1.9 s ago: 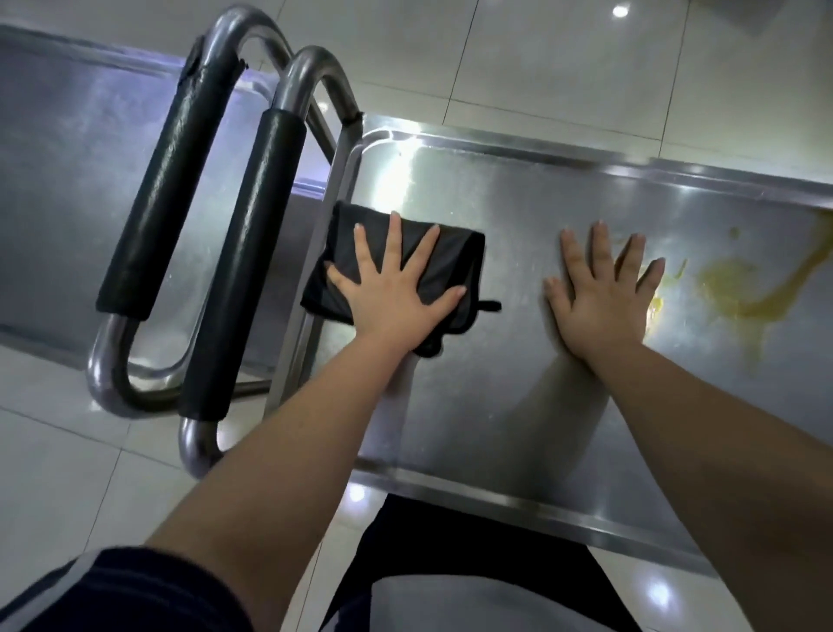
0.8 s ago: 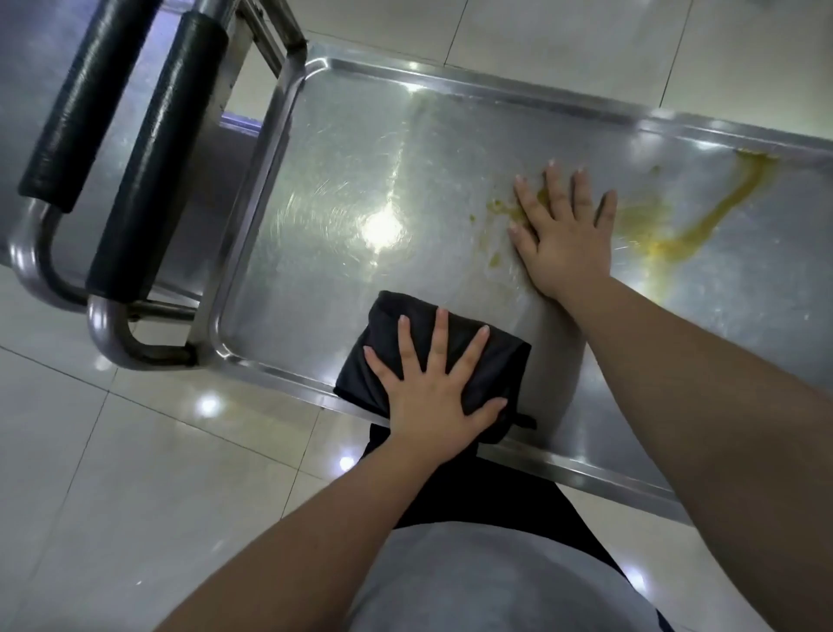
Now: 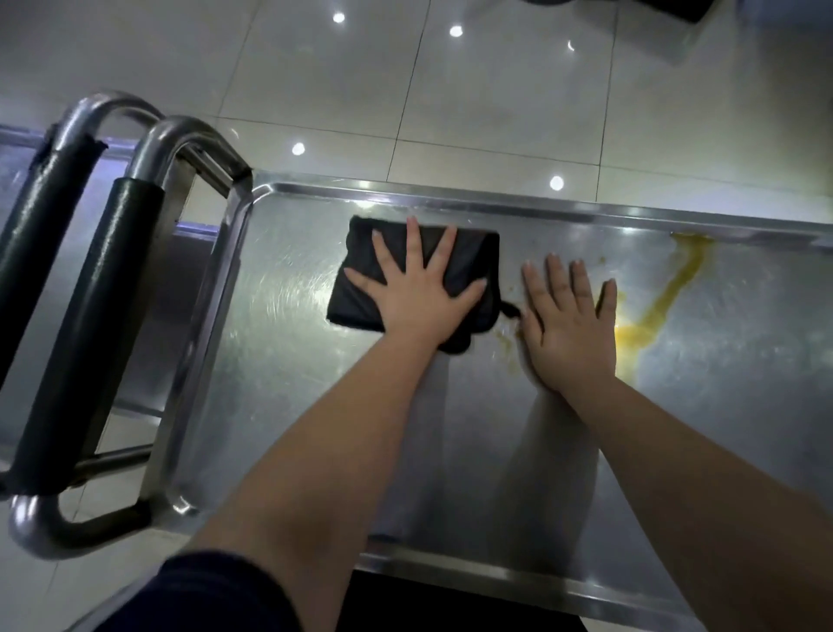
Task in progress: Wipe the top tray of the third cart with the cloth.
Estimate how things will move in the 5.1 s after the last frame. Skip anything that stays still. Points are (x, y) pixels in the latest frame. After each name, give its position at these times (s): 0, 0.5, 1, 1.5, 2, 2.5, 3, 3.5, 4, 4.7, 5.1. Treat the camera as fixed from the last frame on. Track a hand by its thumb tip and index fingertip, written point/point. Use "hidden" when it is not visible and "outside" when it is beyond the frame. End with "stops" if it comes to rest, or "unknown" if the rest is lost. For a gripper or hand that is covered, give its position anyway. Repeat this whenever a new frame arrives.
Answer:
dark folded cloth: (416, 280) (413, 421) (438, 274) (434, 276) (504, 269) (560, 258) (695, 278) (613, 309) (699, 334) (749, 432) (570, 466)
left hand: (484, 274)/(447, 222) (480, 441)/(454, 374) (504, 262)/(460, 218) (339, 250)/(330, 212) (394, 220)/(395, 187) (407, 226)/(402, 190) (408, 227)/(403, 191) (410, 229)/(404, 192) (451, 345)/(453, 304) (439, 350)/(448, 310) (419, 361)/(434, 321)
right hand: (529, 306)/(536, 262) (534, 299)/(539, 256) (539, 297)/(542, 253) (429, 244)/(442, 204) (479, 254)/(488, 215) (511, 233)/(543, 198) (639, 248)/(687, 224) (562, 299)/(593, 250) (634, 312)/(678, 273) (684, 393)/(739, 361) (512, 472)/(527, 407)

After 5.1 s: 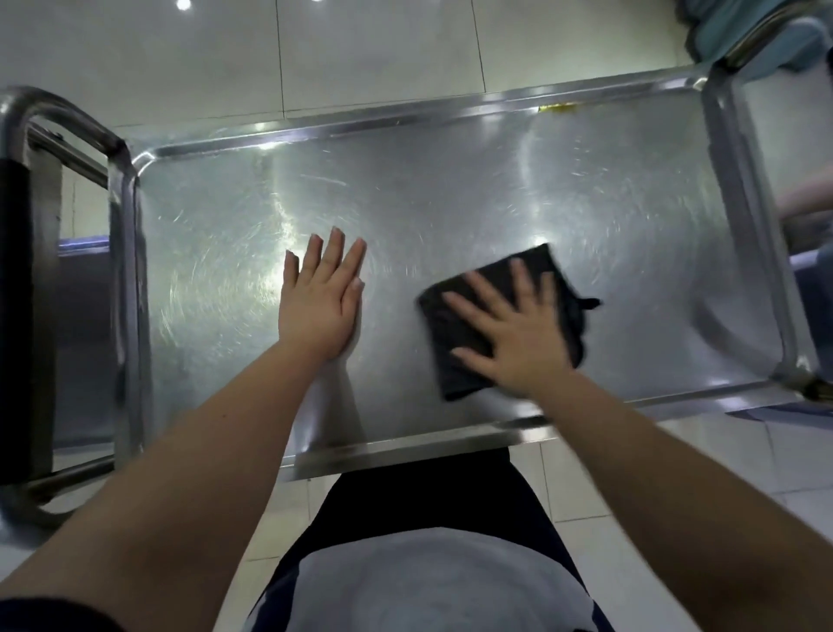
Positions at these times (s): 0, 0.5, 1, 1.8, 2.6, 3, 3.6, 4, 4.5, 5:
dark folded cloth: (502, 323) (429, 337) (610, 362) (401, 393) (492, 384) (335, 398) (576, 349) (587, 337) (695, 314) (705, 225)
left hand: (350, 278)/(354, 240) (334, 275)/(342, 241) (360, 295)/(361, 256) (234, 367)/(236, 325) (241, 368)/(233, 321) (226, 363)/(220, 315) (288, 330)/(273, 289) (498, 283)/(485, 243) (502, 275)/(486, 238) (505, 270)/(488, 234)
right hand: (458, 346)/(455, 288) (371, 369)/(380, 310) (554, 354)/(586, 303) (372, 422)/(356, 364) (462, 404)/(449, 348) (291, 429)/(274, 369) (529, 361)/(532, 308) (544, 355)/(542, 303) (627, 329)/(626, 277) (663, 231)/(672, 185)

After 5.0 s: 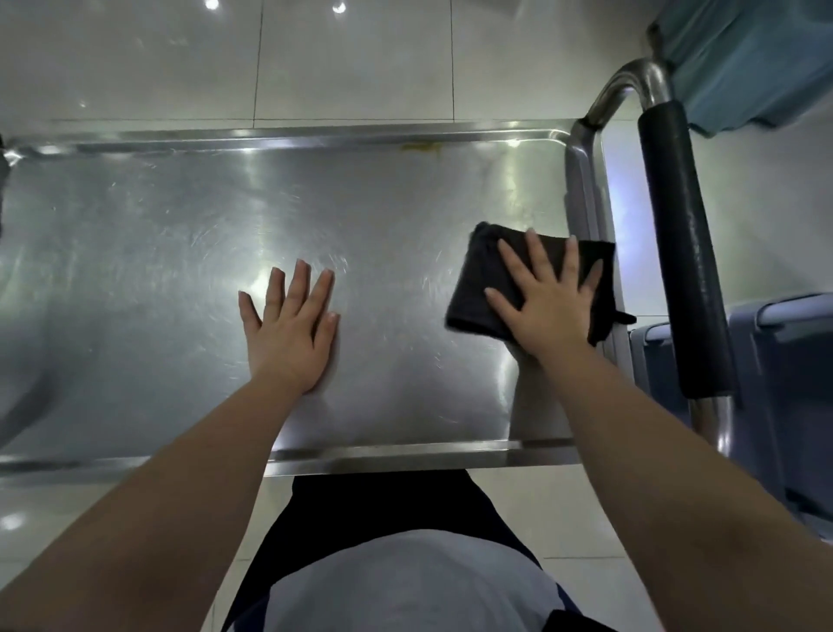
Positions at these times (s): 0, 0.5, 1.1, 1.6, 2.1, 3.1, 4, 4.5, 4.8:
dark folded cloth: (534, 285) (412, 259) (400, 217) (538, 164) (466, 173) (384, 274) (554, 370) (532, 380) (341, 388)
left hand: (328, 310)/(322, 271) (318, 294)/(309, 257) (307, 193)/(299, 160) (311, 192)/(304, 159) (310, 190)/(302, 157) (310, 195)/(305, 162) (319, 196)/(313, 164) (287, 310)/(294, 270) (282, 308)/(290, 267)
right hand: (491, 288)/(509, 241) (368, 275)/(366, 226) (351, 216)/(358, 169) (497, 161)/(522, 127) (447, 177)/(461, 139) (350, 298)/(357, 250) (511, 372)/(541, 327) (469, 394)/(489, 346) (295, 423)/(297, 363)

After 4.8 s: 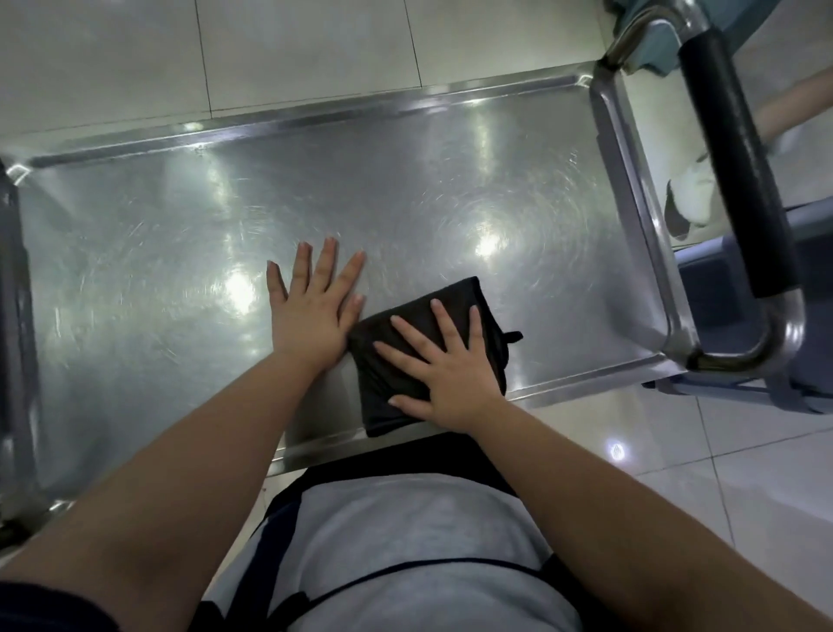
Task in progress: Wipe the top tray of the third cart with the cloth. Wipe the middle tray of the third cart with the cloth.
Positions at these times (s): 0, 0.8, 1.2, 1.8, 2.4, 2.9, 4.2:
dark folded cloth: (428, 358) (394, 373) (390, 374) (414, 459) (422, 625) (407, 550) (412, 301)
left hand: (356, 291)/(354, 250) (333, 277)/(342, 255) (366, 353)/(364, 319) (358, 461)/(366, 447) outside/(353, 624) (365, 553)/(368, 541) (355, 304)/(342, 281)
right hand: (392, 400)/(381, 343) (347, 413)/(345, 353) (414, 336)/(411, 298) (467, 435)/(444, 421) (484, 595)/(458, 577) (451, 532)/(440, 518) (382, 312)/(384, 278)

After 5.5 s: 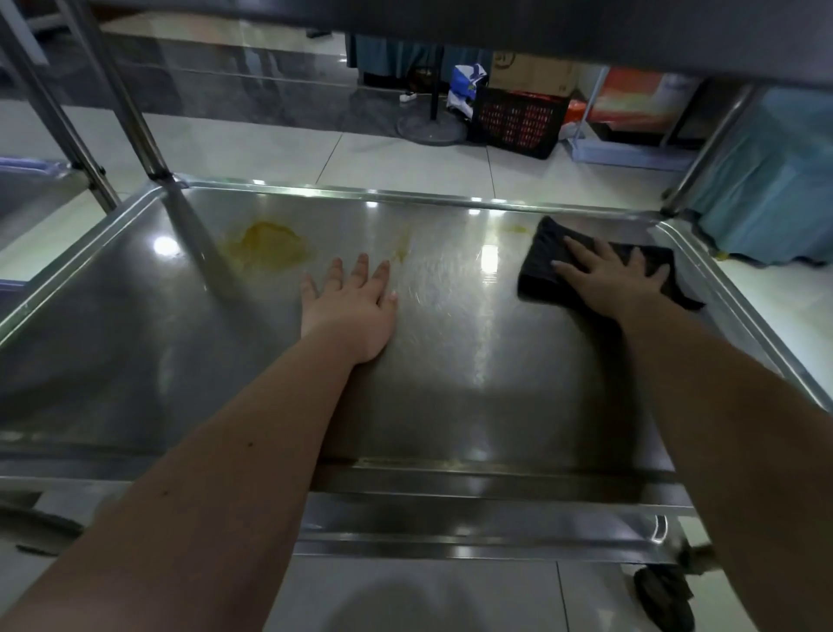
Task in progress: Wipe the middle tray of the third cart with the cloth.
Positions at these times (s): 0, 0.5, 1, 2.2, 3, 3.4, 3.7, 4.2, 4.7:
dark folded cloth: (599, 270) (589, 279) (492, 320) (505, 409) (498, 440) (767, 438) (712, 370) (650, 274) (487, 251)
left hand: (390, 288)/(384, 256) (390, 288)/(385, 256) (388, 291)/(384, 258) (403, 307)/(407, 275) (395, 313)/(399, 279) (398, 314)/(402, 282) (404, 312)/(407, 281) (409, 305)/(413, 272) (406, 308)/(408, 271)
right hand: (549, 266)/(566, 240) (545, 277)/(556, 245) (454, 332)/(462, 285) (439, 427)/(452, 354) (450, 465)/(460, 380) (693, 435)/(703, 375) (648, 367)/(656, 319) (603, 276)/(612, 248) (447, 257)/(455, 227)

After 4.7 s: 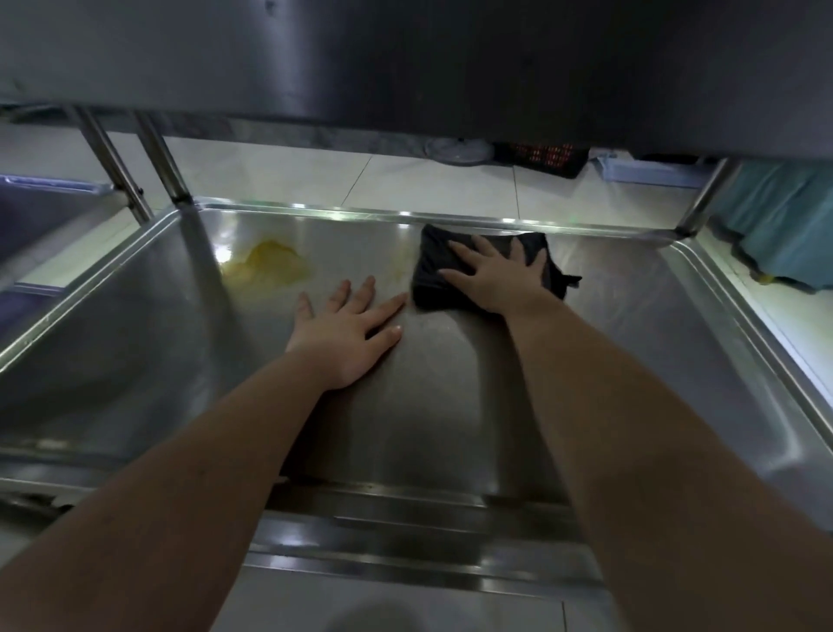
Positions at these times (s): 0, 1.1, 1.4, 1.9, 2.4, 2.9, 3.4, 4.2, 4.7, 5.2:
dark folded cloth: (485, 271) (638, 259) (518, 259) (491, 374) (493, 432) (379, 421) (366, 416) (380, 264) (261, 412) (369, 263)
left hand: (397, 325)/(402, 289) (402, 324)/(410, 289) (401, 323)/(406, 286) (388, 326)/(376, 283) (327, 339)/(337, 301) (313, 303)/(328, 272) (418, 437)/(408, 357) (415, 272)/(396, 233) (320, 424)/(331, 351) (419, 259)/(405, 229)
right hand: (444, 276)/(456, 247) (592, 259)/(613, 238) (467, 256)/(485, 231) (430, 393)/(438, 332) (430, 444)/(440, 371) (336, 396)/(363, 337) (445, 299)/(439, 287) (447, 309)/(448, 279) (437, 318)/(439, 287) (434, 320)/(441, 285)

